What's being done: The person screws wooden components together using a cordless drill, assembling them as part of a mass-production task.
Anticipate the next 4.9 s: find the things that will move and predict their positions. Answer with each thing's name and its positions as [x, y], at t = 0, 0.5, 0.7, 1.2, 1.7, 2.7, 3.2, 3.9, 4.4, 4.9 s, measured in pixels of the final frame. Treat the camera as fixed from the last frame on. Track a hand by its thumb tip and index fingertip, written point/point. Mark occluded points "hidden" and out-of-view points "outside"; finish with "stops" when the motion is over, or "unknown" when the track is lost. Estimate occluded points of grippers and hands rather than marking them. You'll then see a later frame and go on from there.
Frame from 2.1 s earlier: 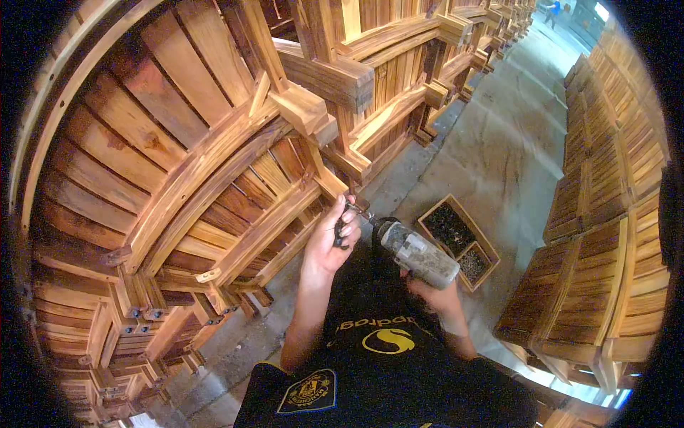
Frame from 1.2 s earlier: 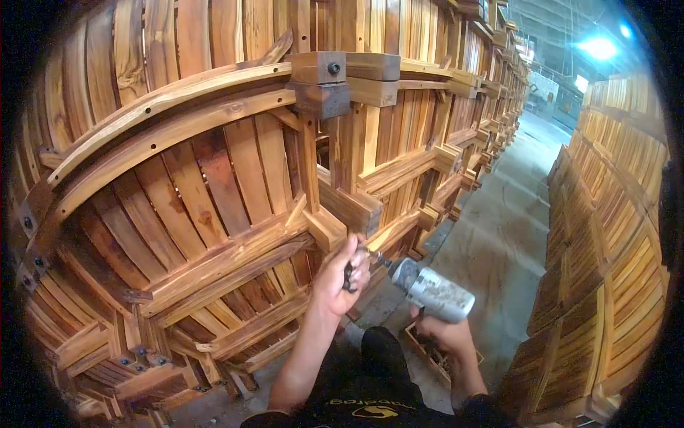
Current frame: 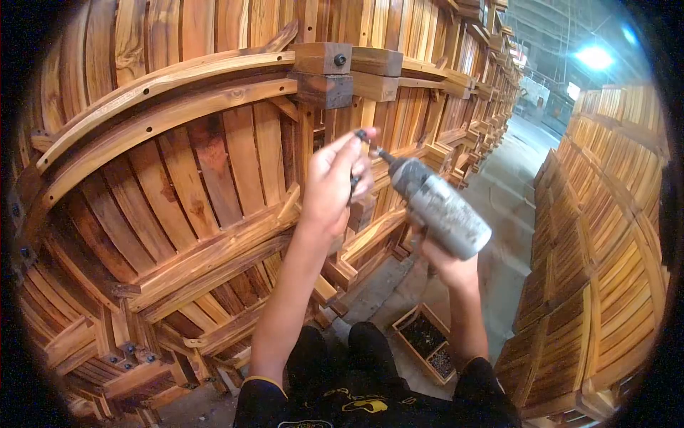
gray power drill: [439, 209] [435, 165] [437, 161] [443, 156] [443, 152] [443, 156] [455, 135] [461, 125] [453, 125] [452, 125]
handful of black plastic feet: [353, 186] [350, 153] [350, 151] [350, 154] [346, 158] [344, 159] hidden hidden hidden hidden
black plastic foot with screw: [361, 135] [352, 96] [350, 96] [347, 97] [346, 98] [344, 97] [339, 95] stops
left hand: [359, 142]/[376, 138] [353, 105]/[367, 97] [350, 104]/[365, 96] [348, 104]/[362, 94] [345, 109]/[363, 102] [339, 117]/[348, 103] [270, 125]/[274, 112] [284, 119]/[284, 120] [284, 119]/[285, 116] [286, 122]/[276, 111]
right hand: [420, 243]/[422, 218] [417, 198]/[413, 177] [422, 196]/[419, 174] [428, 199]/[423, 174] [430, 199]/[425, 175] [427, 199]/[422, 180] [442, 186]/[436, 169] [453, 175]/[454, 170] [444, 174]/[446, 167] [443, 174]/[443, 164]

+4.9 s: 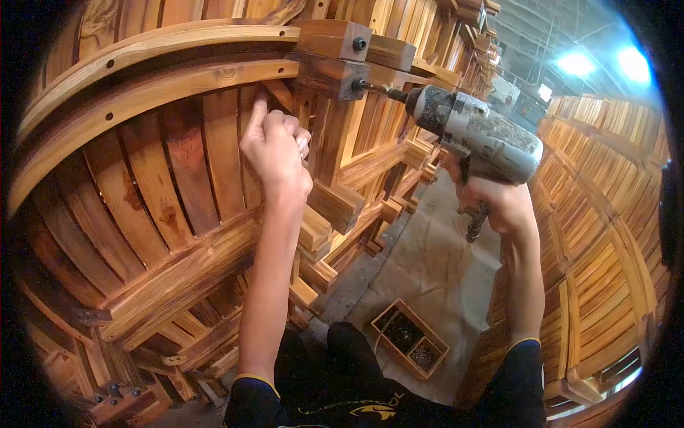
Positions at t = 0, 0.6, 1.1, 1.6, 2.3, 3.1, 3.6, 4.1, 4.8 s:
gray power drill: [478, 135] [474, 135] [471, 194] [393, 339] [383, 359] stops
handful of black plastic feet: hidden hidden [280, 249] [311, 369] [317, 363] [327, 370] [322, 351] [320, 346] [337, 342]
left hand: [281, 112]/[266, 97] [283, 113]/[268, 98] [265, 206]/[274, 192] [308, 357]/[315, 354] [312, 340]/[327, 343] [327, 351]/[334, 358] [313, 334]/[322, 336] [317, 317]/[326, 322] [335, 314]/[345, 318]
right hand: [465, 185]/[463, 174] [462, 184]/[456, 170] [450, 241]/[447, 210] [386, 363]/[380, 341] [382, 381]/[376, 361] [383, 383]/[375, 360] [383, 376]/[374, 356] [380, 375]/[376, 360] [374, 379]/[375, 360]

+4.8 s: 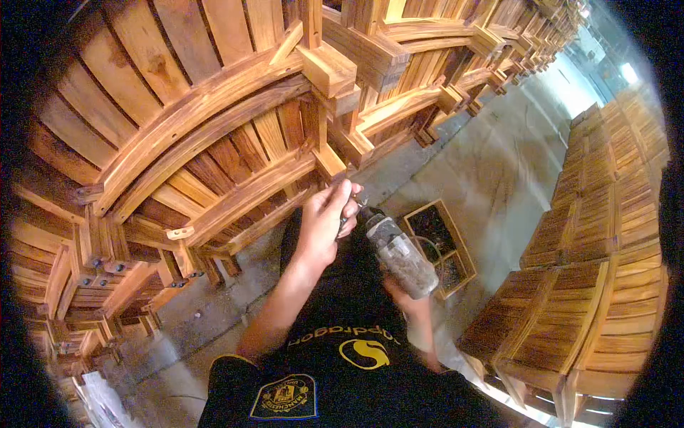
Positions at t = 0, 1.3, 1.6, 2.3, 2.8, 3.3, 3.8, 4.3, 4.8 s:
gray power drill: [401, 256] [402, 265] [401, 266] [402, 264] [402, 264] [399, 264] [397, 260] [414, 217] [419, 201]
handful of black plastic feet: [343, 221] [330, 220] [329, 222] [333, 225] [330, 220] [327, 214] [334, 216] [335, 167] [346, 149]
black plastic foot with screw: hidden hidden hidden hidden hidden hidden [343, 198] [349, 146] [359, 132]
left hand: [347, 183]/[360, 192] [333, 192]/[341, 198] [331, 204]/[336, 204] [336, 193]/[347, 198] [332, 191]/[346, 195] [328, 189]/[340, 193] [340, 185]/[349, 197] [344, 126]/[357, 138] [356, 113]/[367, 125]
right hand: [381, 283]/[390, 259] [389, 294]/[399, 264] [387, 291]/[396, 264] [389, 290]/[397, 263] [389, 290]/[399, 259] [388, 289]/[395, 257] [391, 284]/[394, 253] [404, 243]/[406, 210] [407, 229]/[412, 195]

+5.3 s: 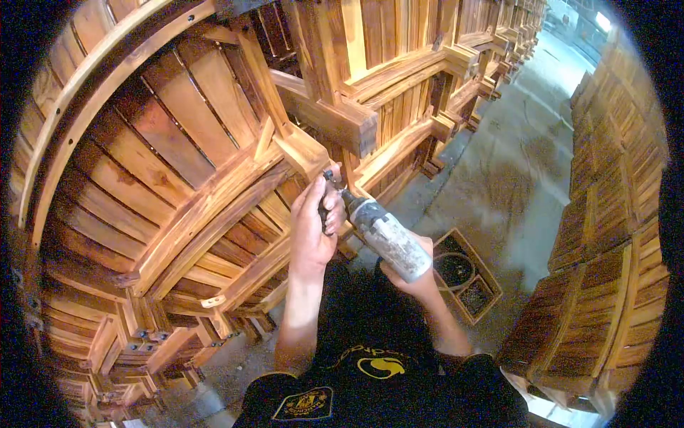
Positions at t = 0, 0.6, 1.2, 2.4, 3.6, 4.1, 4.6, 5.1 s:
gray power drill: [389, 238] [387, 236] [389, 232] [397, 228] stops
handful of black plastic feet: [323, 214] [319, 214] [321, 223] [344, 268] [340, 271] [337, 270] [340, 274] [339, 278]
left hand: [320, 178]/[337, 169] [317, 177]/[334, 170] [320, 189]/[334, 182] [347, 250]/[358, 245] [342, 253]/[355, 245] [339, 253]/[352, 251] [340, 253]/[351, 254] [339, 258]/[348, 260]
right hand: [382, 261]/[381, 233] [377, 260]/[378, 231] [379, 259]/[380, 231] [384, 258]/[380, 237] [389, 253]/[382, 238] [387, 257]/[385, 237] [387, 253]/[383, 231] [392, 250]/[383, 236]

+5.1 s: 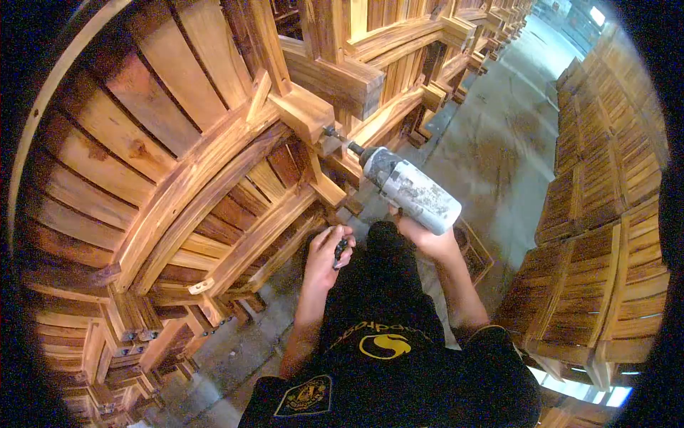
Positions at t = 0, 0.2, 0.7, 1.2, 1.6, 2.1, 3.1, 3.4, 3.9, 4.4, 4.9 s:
handful of black plastic feet: [341, 250] [339, 251] [345, 253] [335, 257] [341, 263] [329, 264] [337, 266] [331, 268] stops
left hand: [340, 228]/[349, 230] [342, 230]/[350, 233] [347, 231]/[356, 234] [339, 238]/[348, 237] [346, 245]/[354, 241] [333, 243]/[341, 241] [341, 249]/[348, 248] [334, 252]/[341, 251] unknown

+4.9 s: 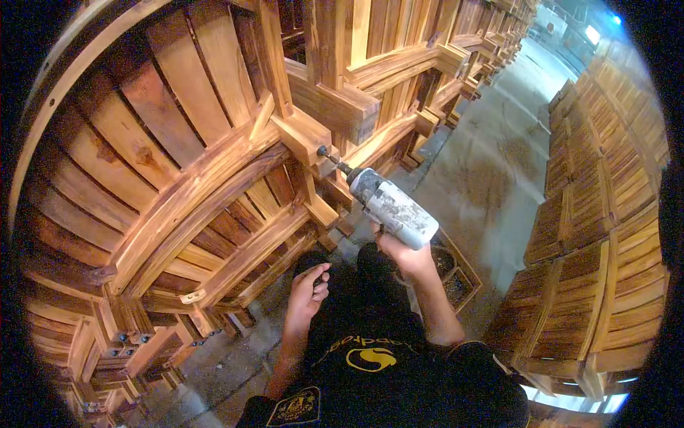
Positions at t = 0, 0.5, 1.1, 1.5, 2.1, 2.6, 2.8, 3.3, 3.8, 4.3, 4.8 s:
gray power drill: [392, 208] [391, 209] [391, 211] [386, 262] [381, 272] [380, 270] [377, 273] [369, 284] [367, 281] [391, 266] [395, 242]
handful of black plastic feet: [320, 281] [322, 278] [320, 275] [314, 231] [317, 239] [302, 264] [295, 268] [287, 260] [294, 258] [316, 233] [335, 207]
black plastic foot with screw: hidden hidden hidden hidden hidden hidden hidden [291, 243] [299, 241] [326, 217] [341, 182]
left hand: [321, 268]/[327, 267] [322, 263]/[330, 262] [322, 258]/[331, 262] [302, 203]/[319, 213] [312, 210]/[328, 217] [299, 251]/[308, 244] [288, 248]/[299, 248] [279, 233]/[293, 238] [287, 227]/[300, 238] [317, 201]/[328, 214] [333, 178]/[352, 182]
right hand: [384, 237]/[377, 218] [382, 238]/[376, 217] [382, 241]/[378, 221] [375, 291]/[370, 271] [371, 295]/[369, 279] [374, 293]/[369, 280] [372, 300]/[366, 284] [367, 309]/[361, 290] [366, 313]/[361, 287] [384, 296]/[380, 273] [387, 267]/[388, 239]

